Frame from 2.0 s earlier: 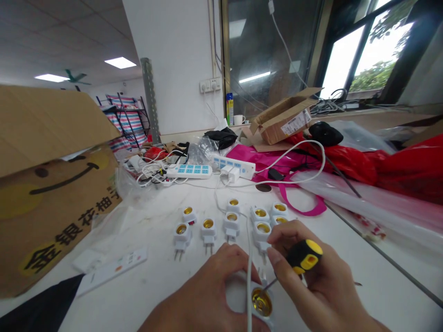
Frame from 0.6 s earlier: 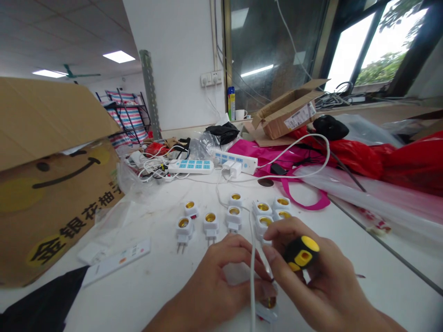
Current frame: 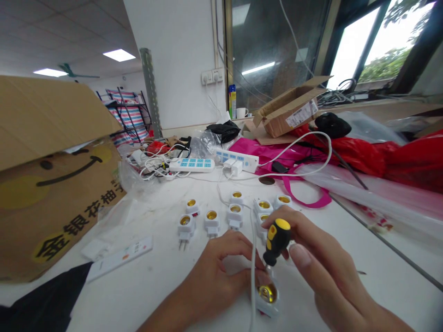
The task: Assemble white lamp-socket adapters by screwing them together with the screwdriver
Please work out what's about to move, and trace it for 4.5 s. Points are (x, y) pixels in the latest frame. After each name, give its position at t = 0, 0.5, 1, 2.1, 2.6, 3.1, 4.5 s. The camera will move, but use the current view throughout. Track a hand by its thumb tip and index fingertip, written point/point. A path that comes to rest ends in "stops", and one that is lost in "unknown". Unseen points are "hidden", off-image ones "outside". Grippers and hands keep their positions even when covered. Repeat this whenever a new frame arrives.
black and yellow screwdriver: (275, 245) (273, 247) (269, 250) (270, 240) (276, 239) (293, 229) (294, 224)
left hand: (282, 284)/(271, 276) (273, 285)/(269, 278) (280, 280)/(263, 282) outside/(279, 271) outside/(277, 271) (277, 298)/(268, 274) (275, 279)/(273, 277)
right hand: (291, 246)/(269, 235) (270, 243)/(265, 228) (263, 255)/(261, 227) (261, 246)/(265, 216) (266, 242)/(272, 212) (284, 229)/(302, 196) (296, 224)/(306, 194)

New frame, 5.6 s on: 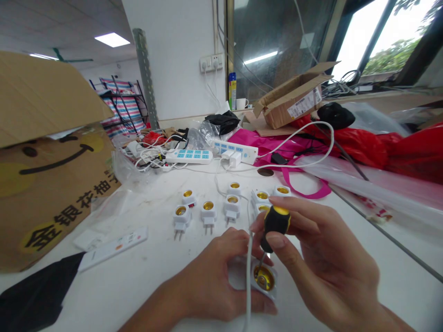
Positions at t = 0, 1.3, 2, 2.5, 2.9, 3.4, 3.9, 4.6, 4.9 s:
black and yellow screwdriver: (273, 231) (272, 234) (272, 238) (272, 239) (274, 241) (273, 240) (272, 242) (271, 238) (269, 241)
left hand: (282, 319)/(271, 268) (281, 318)/(272, 266) (282, 316)/(274, 263) (281, 309)/(271, 265) (267, 263)/(260, 266) (267, 263)/(259, 268) (268, 265)/(264, 268) (273, 272)/(258, 273) (271, 268)/(258, 268)
right hand: (272, 236)/(275, 203) (267, 238)/(271, 205) (269, 242)/(272, 211) (267, 245)/(272, 212) (266, 249)/(273, 215) (269, 244)/(270, 212) (270, 249)/(269, 213) (262, 248)/(279, 216) (277, 247)/(266, 213)

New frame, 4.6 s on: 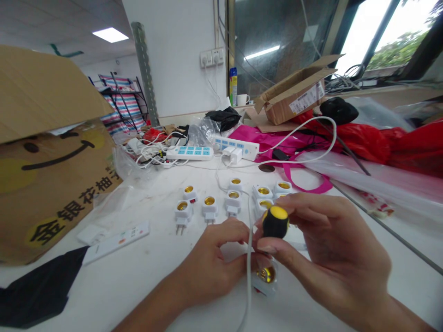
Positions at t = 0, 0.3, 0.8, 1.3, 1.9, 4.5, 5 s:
black and yellow screwdriver: (273, 230) (272, 233) (276, 237) (277, 236) (283, 231) (269, 215) (278, 226)
white lamp-socket adapter: (265, 278) (266, 277) (265, 278) (266, 279) (264, 274) (257, 251) (256, 251)
left hand: (274, 264)/(260, 265) (272, 260)/(260, 260) (273, 264)/(264, 261) (274, 262)/(262, 267) (286, 320)/(279, 257) (278, 287)/(262, 238) (283, 294)/(265, 237)
right hand: (264, 240)/(281, 208) (279, 239)/(268, 205) (278, 239)/(280, 212) (271, 250)/(265, 211) (263, 235)/(271, 211) (267, 221)/(259, 208) (280, 239)/(260, 220)

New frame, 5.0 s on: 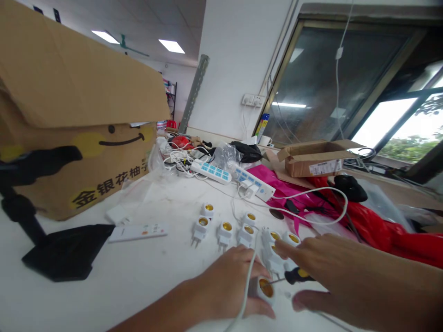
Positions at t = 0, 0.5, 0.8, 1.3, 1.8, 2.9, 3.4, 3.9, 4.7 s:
black and yellow screwdriver: (293, 276) (291, 267) (289, 284) (283, 264) (278, 276) (284, 266) (282, 277) (281, 257) (279, 261)
left hand: outside/(273, 280) outside/(272, 280) outside/(273, 280) (281, 327)/(269, 278) (280, 326)/(271, 276) (278, 325)/(270, 280) (277, 325)/(271, 279) (277, 324)/(270, 280) (275, 321)/(269, 280)
right hand: (291, 288)/(278, 264) (279, 273)/(283, 272) (296, 288)/(274, 277) (268, 271)/(288, 276) (283, 282)/(281, 288) (269, 274)/(288, 279) (285, 283)/(278, 279) (268, 272)/(290, 280) (266, 279)/(296, 288)

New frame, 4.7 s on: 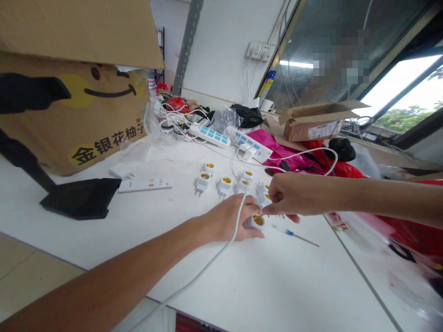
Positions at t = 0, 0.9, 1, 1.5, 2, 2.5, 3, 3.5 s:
black and yellow screwdriver: (274, 199) (277, 196) (279, 200) (269, 208) (278, 206) (271, 212) (279, 220) (273, 216)
right hand: (262, 212)/(286, 216) (263, 211)/(283, 215) (264, 213)/(276, 209) (271, 211)/(270, 210) (267, 216)/(276, 211) (274, 214)/(276, 216) (281, 225)/(274, 217) (280, 218)/(274, 221)

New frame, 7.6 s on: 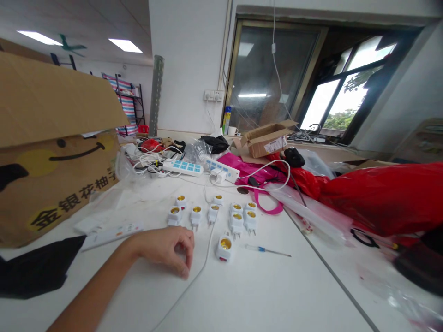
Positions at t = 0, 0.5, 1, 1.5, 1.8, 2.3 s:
slim black screwdriver with yellow collar: hidden hidden hidden (242, 215) (250, 216) (249, 224)
left hand: (192, 288)/(189, 274) (212, 272)/(208, 264) (214, 234)/(213, 229) (209, 220)/(208, 217) (210, 222)/(210, 219) (214, 226)/(215, 225)

